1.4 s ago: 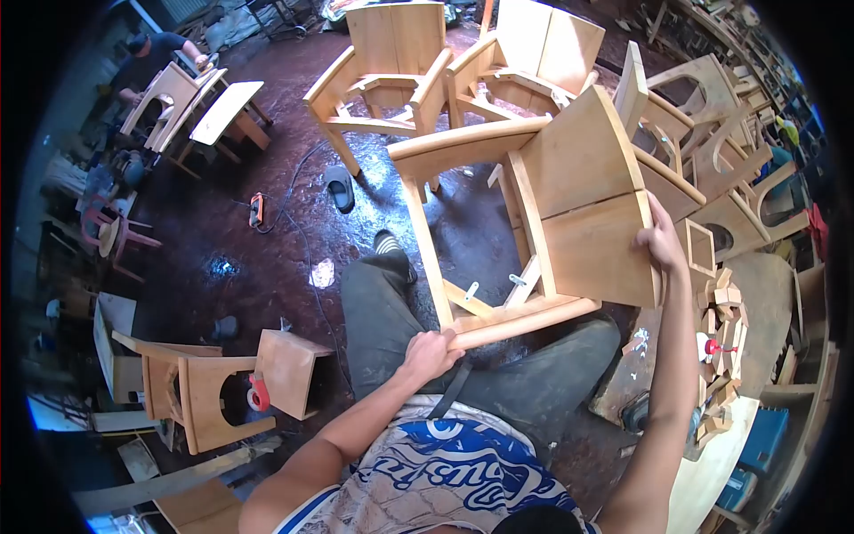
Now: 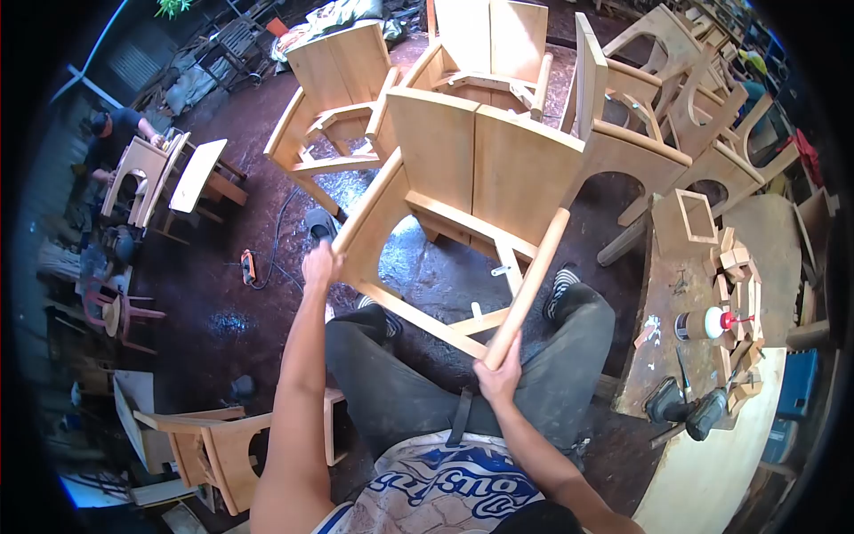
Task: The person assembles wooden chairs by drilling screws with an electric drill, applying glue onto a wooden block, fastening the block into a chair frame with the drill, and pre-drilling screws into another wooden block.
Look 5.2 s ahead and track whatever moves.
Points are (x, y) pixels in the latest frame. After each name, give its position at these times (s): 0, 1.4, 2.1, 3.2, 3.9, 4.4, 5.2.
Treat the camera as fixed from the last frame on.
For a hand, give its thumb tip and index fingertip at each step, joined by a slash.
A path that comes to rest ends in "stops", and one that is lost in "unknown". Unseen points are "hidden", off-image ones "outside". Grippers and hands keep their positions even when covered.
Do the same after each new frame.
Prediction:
wooden chair frame: (460, 220) (421, 226) (430, 223) (416, 232) (449, 222) (457, 226) (431, 206)
left hand: (343, 255)/(327, 251) (481, 352)/(473, 358) (296, 210)/(307, 205) (301, 212)/(305, 201) (362, 185)/(340, 187) (368, 196)/(350, 186) (318, 186)/(315, 190)
right hand: (480, 359)/(519, 330) (573, 162)/(569, 164) (475, 349)/(484, 327) (475, 346)/(482, 332) (493, 355)/(489, 340) (505, 361)/(514, 344) (509, 310)/(519, 292)

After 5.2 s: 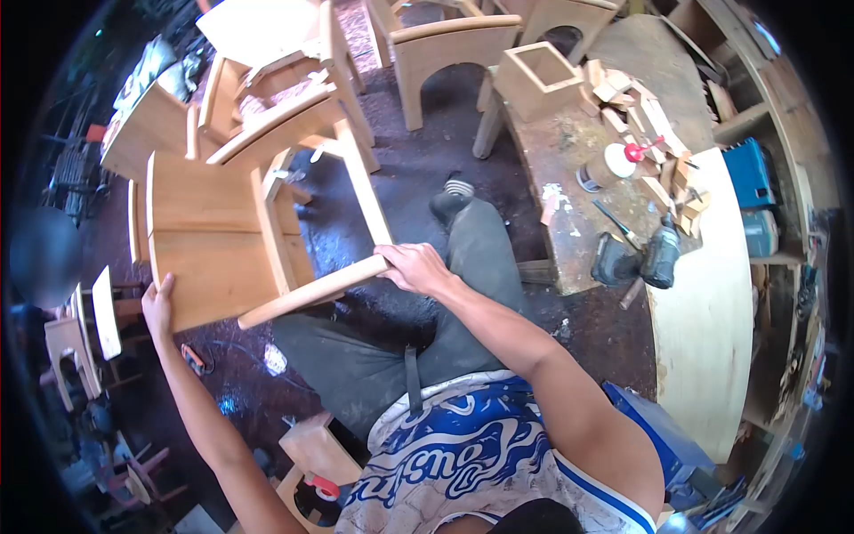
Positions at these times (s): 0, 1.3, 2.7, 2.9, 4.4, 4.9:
angled wooden block: hidden (663, 125) (523, 270) stops
left hand: (167, 274)/(170, 278) (358, 254)/(356, 249) (522, 286)/(511, 259) stops
right hand: (383, 270)/(381, 249) (678, 149)/(681, 143) (567, 139)/(572, 137) (571, 135)/(576, 135) (569, 140)/(571, 142) (564, 139)/(571, 135)

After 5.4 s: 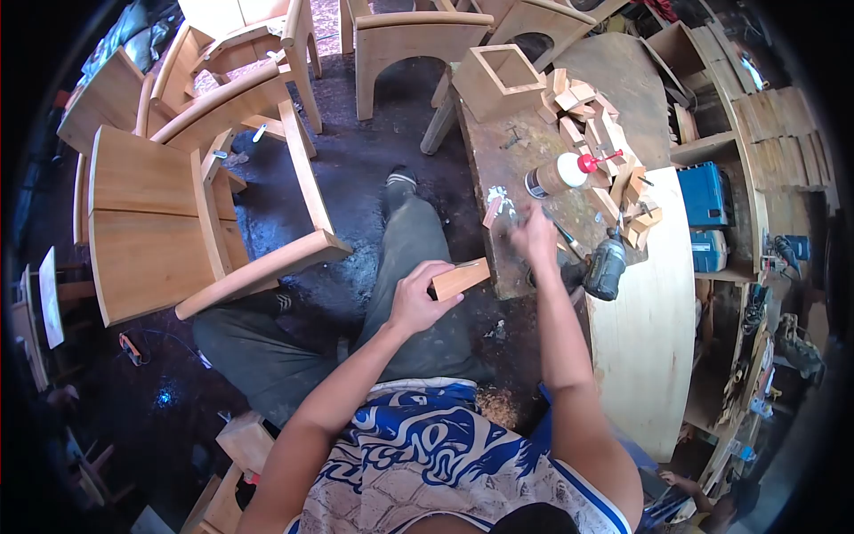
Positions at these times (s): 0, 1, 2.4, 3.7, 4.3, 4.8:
angled wooden block: (460, 279) (480, 269) stops
cordless electric drill: (602, 268) (602, 268) (602, 268) (603, 277) (587, 306) (576, 296)
left hand: (459, 296)/(451, 268) (469, 282)/(466, 257) (470, 290)/(465, 265) (468, 289)/(467, 266) stops
right hand: (518, 231)/(524, 209) (536, 245)/(534, 237) (625, 199)/(619, 192) (578, 270)/(590, 268) (575, 329)/(578, 310) (569, 321)/(567, 298)

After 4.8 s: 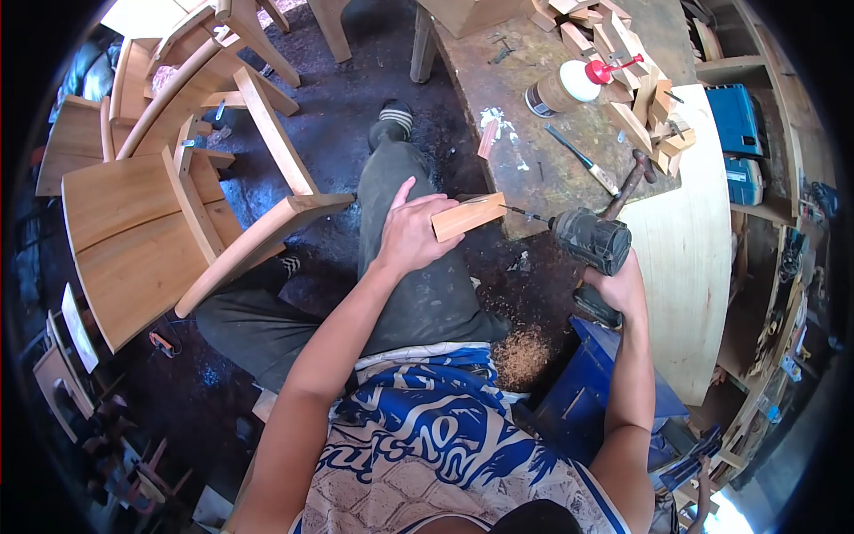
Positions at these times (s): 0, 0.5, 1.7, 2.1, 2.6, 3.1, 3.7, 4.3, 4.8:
cordless electric drill: (594, 248) (594, 246) (575, 223) (566, 218) (569, 212) (569, 215) (588, 227) (585, 222) (582, 220)
right hand: (589, 273)/(587, 243) (588, 271)/(586, 240) (589, 250)/(588, 236) (587, 246)/(581, 231) (579, 238)/(578, 224) (572, 250)/(572, 225) (575, 256)/(575, 225) (588, 245)/(586, 226) (582, 242)/(582, 225)

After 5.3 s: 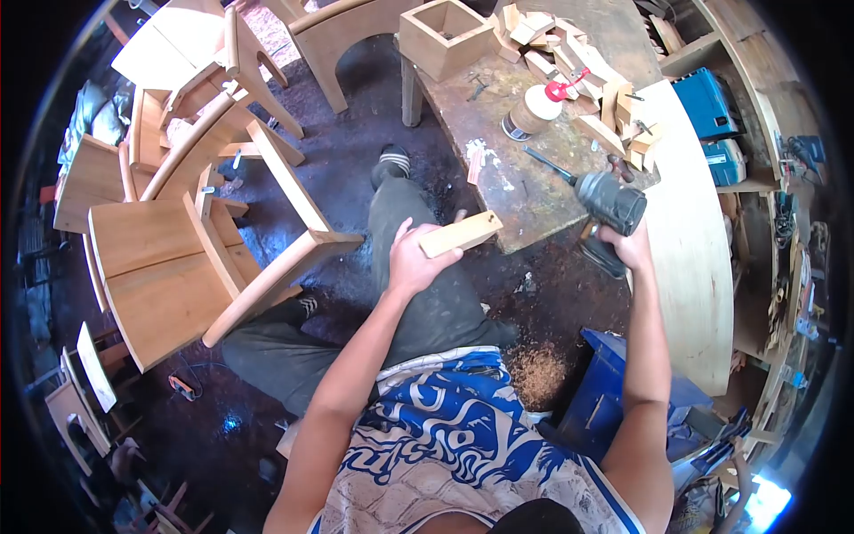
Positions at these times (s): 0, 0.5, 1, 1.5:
angled wooden block: (460, 234) (425, 223) (464, 231) (468, 232)
cordless electric drill: (610, 214) (599, 196) (597, 234) (569, 237)
left hand: (456, 256)/(446, 236) (387, 243)/(420, 230) (464, 252)/(449, 231) (465, 250)/(453, 232)
right hand: (602, 234)/(604, 206) (577, 194)/(590, 187) (580, 251)/(581, 233) (559, 254)/(560, 234)

